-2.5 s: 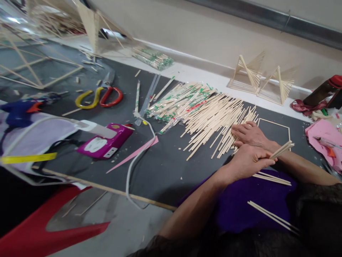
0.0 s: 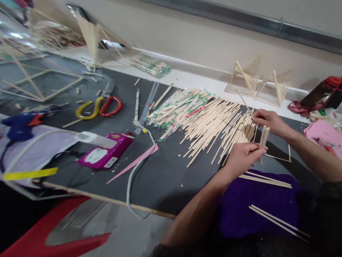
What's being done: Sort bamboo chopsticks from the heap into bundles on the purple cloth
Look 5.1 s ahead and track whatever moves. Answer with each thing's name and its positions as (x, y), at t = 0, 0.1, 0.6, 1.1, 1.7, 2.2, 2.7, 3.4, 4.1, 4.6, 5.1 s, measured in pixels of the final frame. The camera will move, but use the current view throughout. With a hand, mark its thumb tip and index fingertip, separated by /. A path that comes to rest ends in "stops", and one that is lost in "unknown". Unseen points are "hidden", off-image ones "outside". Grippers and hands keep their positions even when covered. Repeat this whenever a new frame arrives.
bundle of bamboo chopsticks: (263, 143) (258, 139) (256, 141) (258, 141) (262, 143) (260, 144) (259, 144) (259, 143) (250, 139) (258, 143) (261, 146)
single bamboo chopstick: (247, 108) (256, 113) (271, 127) (269, 137) (267, 142) hidden hidden hidden hidden hidden hidden
left hand: (265, 150)/(267, 151) (263, 147)/(264, 148) (266, 146)/(261, 145) (265, 148)/(261, 150) (264, 150)/(262, 154) (264, 151)/(261, 154) (263, 151)/(261, 154) (263, 152)/(262, 154) (259, 143)/(252, 143) (262, 149)/(257, 151) (262, 150)/(257, 155)
right hand: (251, 119)/(252, 122) (255, 127)/(257, 129) (267, 137)/(267, 140) (264, 151)/(266, 151) (265, 152)/(261, 152) (262, 153)/(258, 156) (260, 154)/(258, 158) (261, 153)/(258, 157) (263, 152)/(259, 156) (262, 155)/(258, 151) (262, 148)/(261, 154)

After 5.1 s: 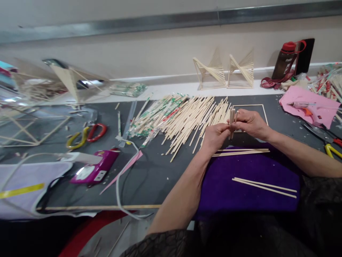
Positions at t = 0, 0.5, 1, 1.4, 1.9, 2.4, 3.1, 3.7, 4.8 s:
bundle of bamboo chopsticks: (231, 124) (234, 124) (232, 122) (233, 124) (234, 124) (234, 124) (233, 122) (219, 117) (215, 118)
left hand: (234, 127)/(234, 134) (236, 129)/(238, 133) (234, 129)/(236, 132) (236, 128)/(236, 133) (236, 130)/(237, 134) (236, 129)/(237, 135) (236, 127)/(237, 129) (227, 115)/(227, 117) (220, 116)/(221, 117)
right hand: (230, 125)/(232, 130) (232, 124)/(237, 130) (230, 122)/(235, 128) (231, 124)/(234, 129) (230, 117)/(236, 125) (228, 118)/(237, 126) (228, 117)/(235, 123) (226, 135)/(234, 141) (231, 135)/(235, 140)

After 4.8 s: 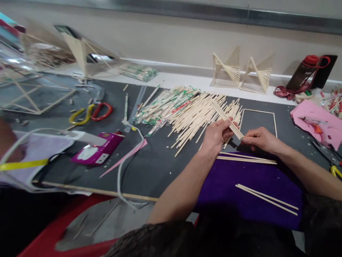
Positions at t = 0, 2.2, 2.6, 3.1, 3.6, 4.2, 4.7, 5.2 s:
bundle of bamboo chopsticks: (228, 120) (204, 104) (203, 106) (206, 107) (187, 101) (190, 103) (199, 105) (193, 103)
left hand: (233, 120)/(233, 120) (211, 105)/(212, 105) (213, 105)/(212, 106) (216, 106)/(215, 107) (198, 97)/(197, 101) (199, 100)/(199, 100) (209, 103)/(209, 104) (203, 100)/(202, 102)

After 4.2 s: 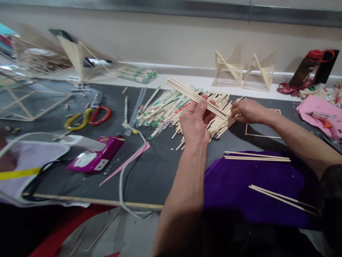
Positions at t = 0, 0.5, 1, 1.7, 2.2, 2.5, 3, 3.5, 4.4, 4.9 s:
bundle of bamboo chopsticks: (198, 99) (207, 102) (201, 100) (196, 97) (200, 98) (199, 97) (200, 98) (198, 98) (193, 97) (194, 98)
left hand: (208, 95)/(206, 97) (219, 98)/(216, 101) (212, 96)/(210, 98) (208, 93)/(207, 96) (211, 94)/(209, 97) (210, 96)/(208, 98) (211, 97)/(208, 99) (209, 96)/(207, 97) (202, 94)/(202, 95) (204, 94)/(203, 95)
right hand: (236, 118)/(234, 122) (244, 122)/(242, 125) (242, 121)/(239, 124) (239, 126)/(232, 129) (245, 101)/(237, 101) (246, 100)/(242, 100) (238, 102)/(236, 102) (232, 131)/(227, 122) (223, 131)/(221, 123) (222, 133)/(221, 122)

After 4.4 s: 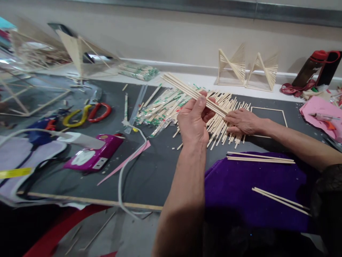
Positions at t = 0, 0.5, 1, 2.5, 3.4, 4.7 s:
bundle of bamboo chopsticks: (196, 96) (198, 96) (196, 94) (197, 95) (197, 95) (257, 123)
left hand: (205, 92)/(205, 93) (208, 92)/(206, 94) (207, 92)/(206, 93) (206, 94)/(206, 93) (207, 94)/(207, 94) (261, 131)/(258, 134)
right hand: (225, 131)/(223, 123) (224, 133)/(223, 122) (240, 119)/(240, 122) (246, 98)/(243, 99) (236, 103)/(237, 105) (262, 135)/(265, 138)

